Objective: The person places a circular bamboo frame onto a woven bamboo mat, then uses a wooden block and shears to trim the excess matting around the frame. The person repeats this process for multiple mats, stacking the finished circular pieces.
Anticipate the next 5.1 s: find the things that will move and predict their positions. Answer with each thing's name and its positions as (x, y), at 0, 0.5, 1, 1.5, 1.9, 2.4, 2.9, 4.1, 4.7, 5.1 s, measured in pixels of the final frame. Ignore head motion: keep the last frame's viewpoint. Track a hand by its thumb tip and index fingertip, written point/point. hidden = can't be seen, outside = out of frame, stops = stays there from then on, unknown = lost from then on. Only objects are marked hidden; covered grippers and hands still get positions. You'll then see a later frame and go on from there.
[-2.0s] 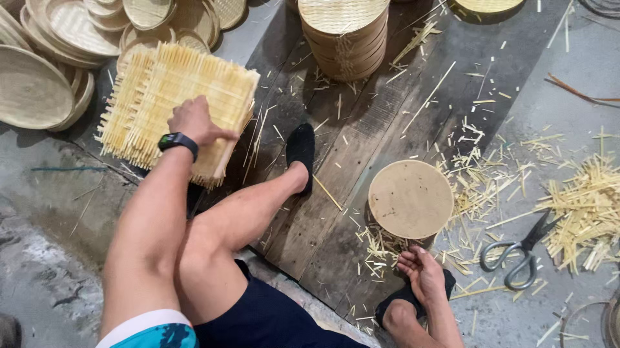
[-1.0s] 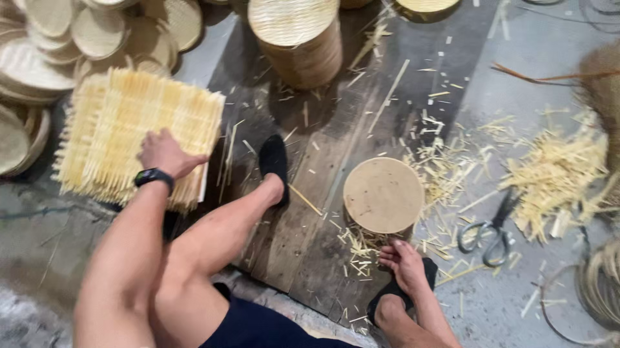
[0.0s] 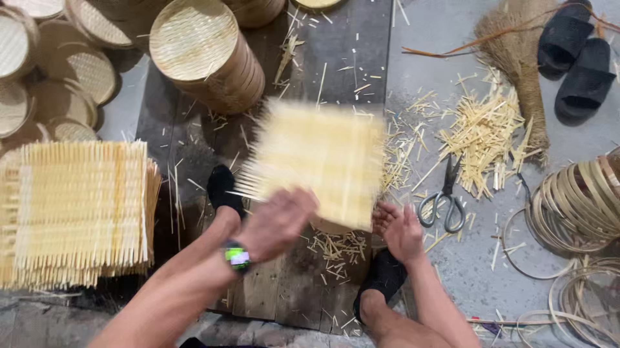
square woven bamboo mat: (315, 164) (335, 192) (341, 190) (343, 188) (346, 194) stops
thin bamboo ring: (539, 244) (539, 244) (539, 244) (539, 244) (539, 244) (524, 270) (401, 244) (372, 262) (352, 214) (345, 214)
left hand: (293, 211)/(309, 197) (294, 197)/(281, 191) (300, 196)/(291, 188) (299, 200)/(294, 196) (283, 198)/(269, 188) (268, 176)/(255, 162) (354, 176)/(367, 177) (341, 187)/(359, 210) (310, 165)/(308, 183) (300, 164)/(300, 184)
right hand: (409, 208)/(381, 207) (371, 213)/(373, 209) (372, 211)/(376, 207) (373, 213)/(377, 208) (481, 258)/(506, 252) (478, 278)/(477, 270) (412, 303)/(410, 283) (343, 218)/(356, 206) (424, 175)/(407, 198) (409, 176)/(397, 202)

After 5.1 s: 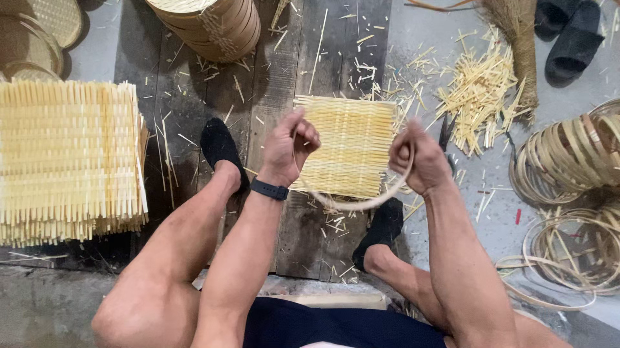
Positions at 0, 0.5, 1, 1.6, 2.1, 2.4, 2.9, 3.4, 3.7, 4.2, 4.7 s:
square woven bamboo mat: (345, 147) (345, 147) (345, 147) (345, 147) (345, 147) (345, 147) (353, 138) (355, 140) (348, 138) (349, 142) (369, 140)
thin bamboo ring: (353, 159) (342, 148) (343, 148) (341, 151) (339, 150) (342, 148) (352, 143) (352, 143) (346, 141) (346, 144) (364, 146)
left hand: (297, 109)/(297, 131) (297, 142)/(295, 140) (298, 144)/(293, 145) (297, 146)/(293, 145) (295, 147)/(290, 145) (297, 146)/(292, 138) (341, 113)/(335, 113) (342, 114)/(337, 115) (338, 114)/(333, 114) (339, 116)/(333, 118) (348, 117)/(342, 116)
right hand: (415, 122)/(402, 150) (378, 150)/(383, 143) (377, 152)/(380, 147) (377, 155)/(380, 151) (375, 153)/(380, 148) (361, 161)/(376, 139) (316, 192)/(323, 159) (319, 195)/(323, 161) (325, 194)/(334, 187) (317, 194)/(321, 164) (326, 190)/(332, 162)

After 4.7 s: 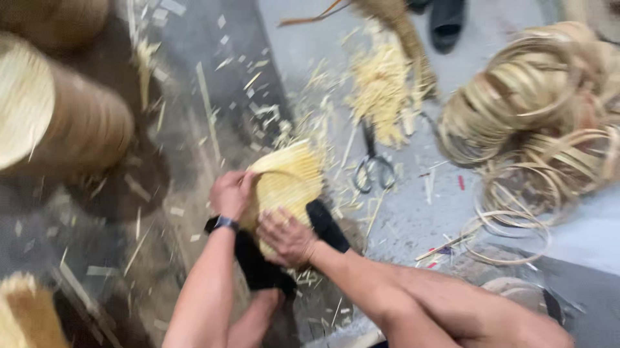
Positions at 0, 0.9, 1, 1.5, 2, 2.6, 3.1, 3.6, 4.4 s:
square woven bamboo mat: (281, 193) (275, 213) (273, 213) (271, 214) (266, 221) (271, 217) (270, 219) (268, 220) (266, 193)
thin bamboo ring: (276, 208) (275, 216) (274, 216) (272, 215) (267, 221) (270, 217) (268, 219) (266, 221) (267, 199)
left hand: (252, 175)/(247, 175) (253, 170)/(248, 177) (252, 170)/(246, 179) (249, 173)/(242, 183) (249, 181)/(243, 189) (249, 179)/(245, 182) (231, 188)/(217, 180) (227, 212)/(227, 218) (215, 218)/(221, 217)
right hand: (268, 258)/(258, 229) (268, 175)/(268, 171) (278, 173)/(276, 168) (281, 174)/(286, 169) (275, 180)/(284, 185) (280, 171)/(285, 180) (235, 180)/(248, 184) (218, 195)/(242, 185) (314, 166)/(305, 176)

